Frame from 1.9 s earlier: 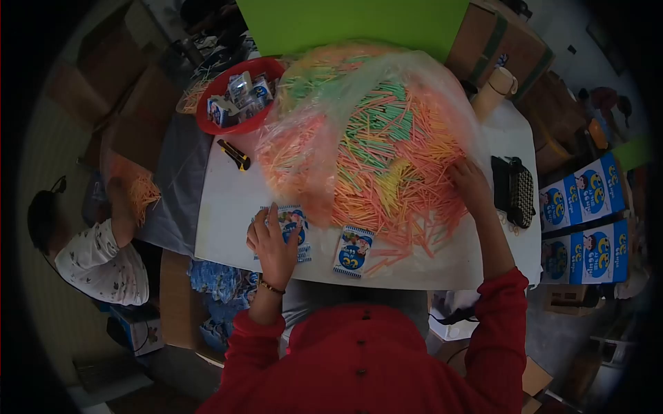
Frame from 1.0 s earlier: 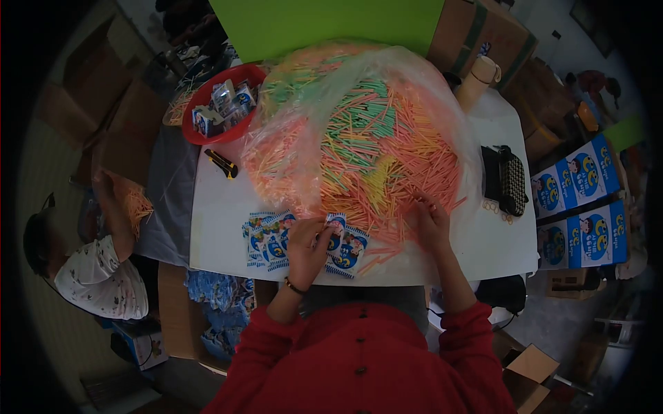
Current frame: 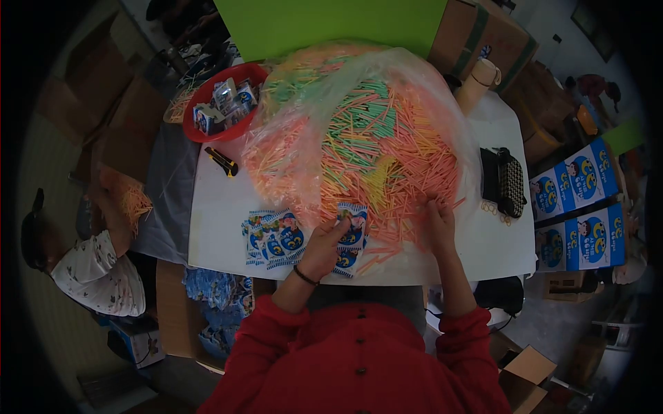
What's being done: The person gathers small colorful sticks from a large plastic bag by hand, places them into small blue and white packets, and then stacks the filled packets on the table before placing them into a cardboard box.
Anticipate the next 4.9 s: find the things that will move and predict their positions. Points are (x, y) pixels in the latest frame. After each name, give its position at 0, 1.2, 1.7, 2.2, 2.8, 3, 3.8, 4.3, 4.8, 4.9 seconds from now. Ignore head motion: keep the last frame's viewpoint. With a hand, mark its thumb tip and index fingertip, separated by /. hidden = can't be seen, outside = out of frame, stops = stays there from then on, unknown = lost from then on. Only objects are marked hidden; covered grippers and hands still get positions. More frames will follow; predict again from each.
blue and white packet: (351, 225) (361, 232) (366, 222) (350, 225) (356, 229) (357, 230) (350, 244) (318, 244) (287, 235) (276, 237)
bunch of pink sticks: (433, 202) (388, 216) (374, 214) hidden hidden hidden hidden hidden hidden hidden
few pink sticks: hidden hidden hidden (401, 216) (418, 206) (403, 214) (361, 237) hidden hidden hidden
left hand: (348, 220)/(358, 219) (369, 237)/(376, 227) (369, 229)/(376, 211) (360, 229)/(357, 218) (366, 236)/(364, 220) (368, 239)/(367, 220) (369, 248)/(368, 229) (323, 252)/(318, 235) (276, 228)/(269, 215) (273, 221)/(263, 210)
right hand: (431, 201)/(426, 197) (396, 208)/(385, 202) (383, 217)/(379, 194) (389, 221)/(402, 221) (412, 208)/(414, 199) (408, 215)/(410, 207) (374, 247)/(366, 237) (409, 225)/(408, 219) (429, 188)/(426, 179) (430, 188)/(426, 179)

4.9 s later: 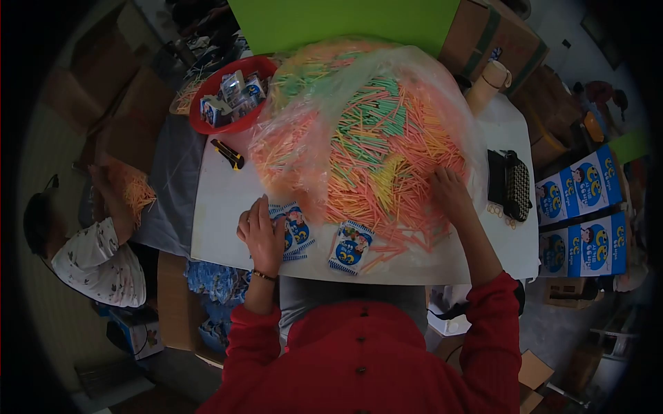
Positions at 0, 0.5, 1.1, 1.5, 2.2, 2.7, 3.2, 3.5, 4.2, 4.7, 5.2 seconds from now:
blue and white packet: (351, 246) (351, 245) (341, 219) (355, 226) (358, 229) (360, 229) (361, 227) (359, 230) (369, 225) (367, 231) (372, 232)
bunch of pink sticks: (439, 174) (434, 204) (449, 203) (440, 202) (448, 205) (391, 217) (425, 189) (423, 199) (402, 212) (387, 219) (386, 214)
left hand: (278, 215)/(269, 204) (348, 243)/(333, 236) (332, 215)/(337, 209) (347, 221)/(354, 217) (353, 219)/(362, 220) (369, 240)/(377, 230) (365, 229)/(370, 226) (363, 231)/(367, 230) (371, 234)/(376, 227) (369, 235)/(376, 219) (373, 236)/(381, 224)
right hand: (437, 187)/(434, 178) (425, 203)/(422, 195) (458, 187)/(447, 181) (430, 203)/(429, 195) (461, 194)/(448, 186) (403, 208)/(391, 215) (419, 190)/(417, 185) (416, 196)/(414, 190) (418, 197)/(408, 202) (386, 214)/(379, 215) (400, 199)/(390, 197)

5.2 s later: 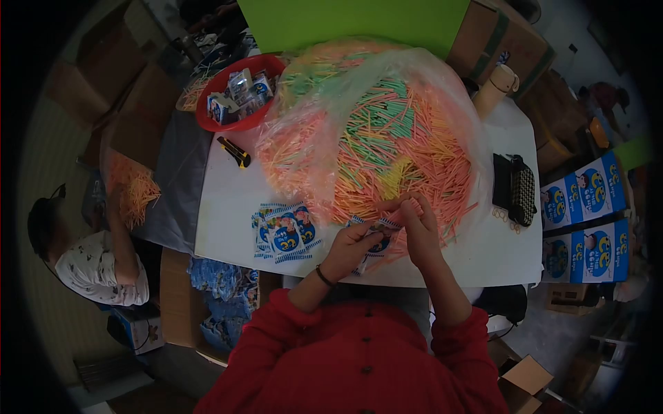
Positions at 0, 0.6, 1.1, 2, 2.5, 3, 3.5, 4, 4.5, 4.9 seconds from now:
blue and white packet: (379, 235) (377, 234) (371, 232) (294, 224) (284, 234) (284, 234) (284, 234) (284, 234) (284, 234) hidden
blue and white packet: hidden hidden hidden (357, 245) (356, 237) (342, 221) (357, 235) (363, 239) (349, 240) (288, 224)
bunch of pink sticks: (393, 217) (377, 226) (372, 223) hidden hidden hidden hidden hidden hidden hidden
bunch of pink sticks: hidden hidden hidden (427, 202) (440, 209) (444, 210) (411, 216) (381, 226) hidden hidden
left hand: (379, 238)/(387, 226) (379, 234)/(385, 223) (374, 233)/(379, 223) (333, 231)/(318, 217) (352, 238)/(343, 227) (336, 214)/(338, 204) (361, 238)/(368, 236) (367, 246)/(373, 233) (359, 246)/(360, 227) (294, 215)/(285, 198)
right hand: (407, 202)/(397, 200) (389, 217)/(378, 186) (424, 187)/(404, 175) (425, 221)/(425, 208) (433, 209)/(432, 199) (456, 199)/(450, 194) (426, 204)/(416, 202) (377, 232)/(373, 232) (448, 206)/(445, 191) (436, 232)/(442, 217)

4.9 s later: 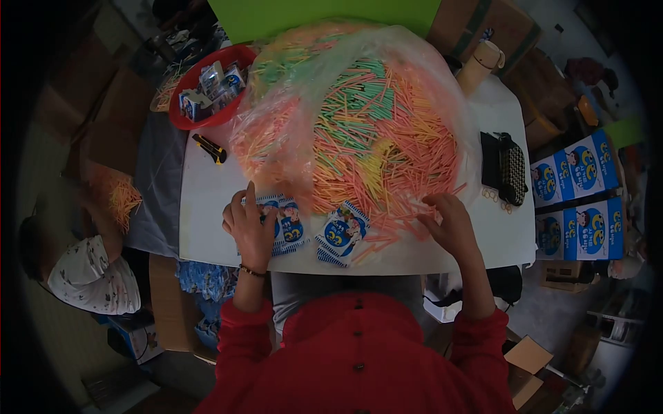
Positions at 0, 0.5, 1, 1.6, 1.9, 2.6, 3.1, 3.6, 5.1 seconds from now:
blue and white packet: (343, 230) (343, 229) (332, 220) (339, 219) (340, 219) (337, 207) (355, 224) (356, 230) (363, 221)
bunch of pink sticks: hidden (388, 217) (412, 202) (418, 211) (419, 210) (424, 196) (403, 207) (376, 217) hidden
left hand: (273, 210)/(261, 192) (340, 232)/(324, 219) (327, 219)/(315, 222) (330, 215)/(335, 207) (331, 217)/(337, 209) (332, 201)/(340, 196) (356, 226)/(361, 218) (360, 235)/(367, 226) (375, 231)/(375, 211)
right hand: (423, 217)/(429, 200) (383, 225)/(391, 210) (407, 204)/(404, 200) (415, 219)/(428, 210) (422, 224)/(423, 216) (423, 195)/(417, 191) (416, 195)/(403, 201) (369, 224)/(360, 223) (383, 221)/(377, 210)

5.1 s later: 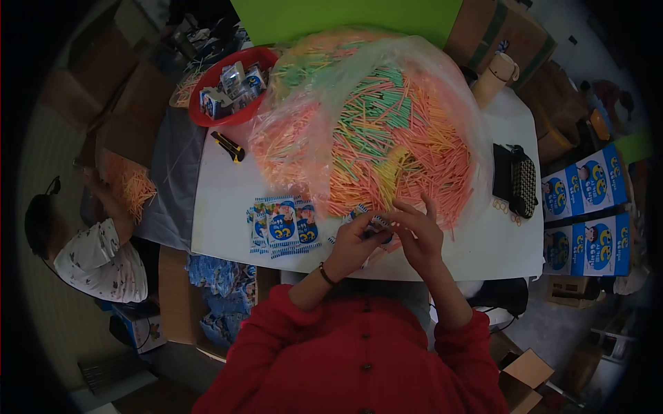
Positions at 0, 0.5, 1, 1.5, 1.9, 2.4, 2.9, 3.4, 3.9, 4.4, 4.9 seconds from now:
blue and white packet: (377, 225) (380, 220) (380, 219) (378, 221) (374, 222) (364, 227) (365, 234) (351, 250) (276, 221) hidden hidden
stack of blue and white packets: hidden hidden hidden hidden hidden hidden hidden hidden (281, 227) (284, 235) (256, 247)
few pink sticks: hidden (421, 204) (404, 209) hidden hidden hidden hidden hidden hidden hidden hidden
left hand: (388, 236)/(389, 216) (387, 231)/(387, 208) (389, 229)/(388, 210) (389, 225)/(390, 204) (386, 228)/(384, 209) (377, 232)/(375, 213) (377, 238)/(376, 220) (370, 252)/(367, 232) (287, 225)/(255, 206) (286, 254)/(270, 228) (264, 268)/(242, 233)
right hand: (395, 225)/(391, 214) (421, 206)/(413, 199) (400, 211)/(392, 207) (394, 215)/(391, 186) (389, 221)/(387, 195) (392, 219)/(394, 202) (380, 234)/(377, 228) (360, 246)/(353, 239) (304, 236)/(304, 225) (296, 246)/(304, 207) (267, 266)/(265, 216)

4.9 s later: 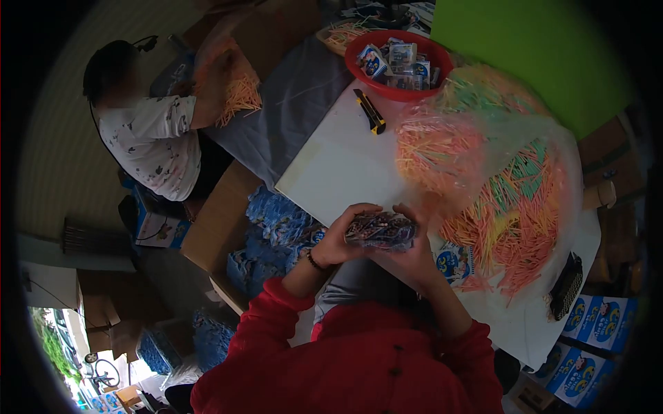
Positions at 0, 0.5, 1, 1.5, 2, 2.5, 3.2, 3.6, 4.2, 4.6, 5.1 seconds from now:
stack of blue and white packets: (380, 230) (376, 216) (370, 204) (370, 210) (354, 245) (237, 234) (245, 225) hidden hidden hidden hidden
blue and white packet: (454, 262) (454, 262) (454, 262) (454, 262) (454, 262) (454, 262) (454, 262) (454, 262) (452, 260) (458, 240) (467, 232)
left hand: (373, 253)/(373, 208) (370, 239)/(366, 186) (370, 231)/(362, 188) (369, 245)/(360, 182) (351, 261)/(336, 220) (245, 236)/(229, 231) (246, 228)/(243, 230) (314, 218)/(299, 204) (446, 260)/(442, 250) (454, 245)/(459, 238) (466, 236)/(470, 230)
right hand: (380, 253)/(409, 207) (368, 238)/(395, 194) (372, 231)/(391, 186) (366, 234)/(386, 187) (354, 256)/(366, 225) (327, 302)/(322, 261) (363, 318)/(354, 301) (415, 328)/(412, 315) (526, 281)/(526, 270) (531, 273)/(533, 266) (528, 265)/(524, 258)

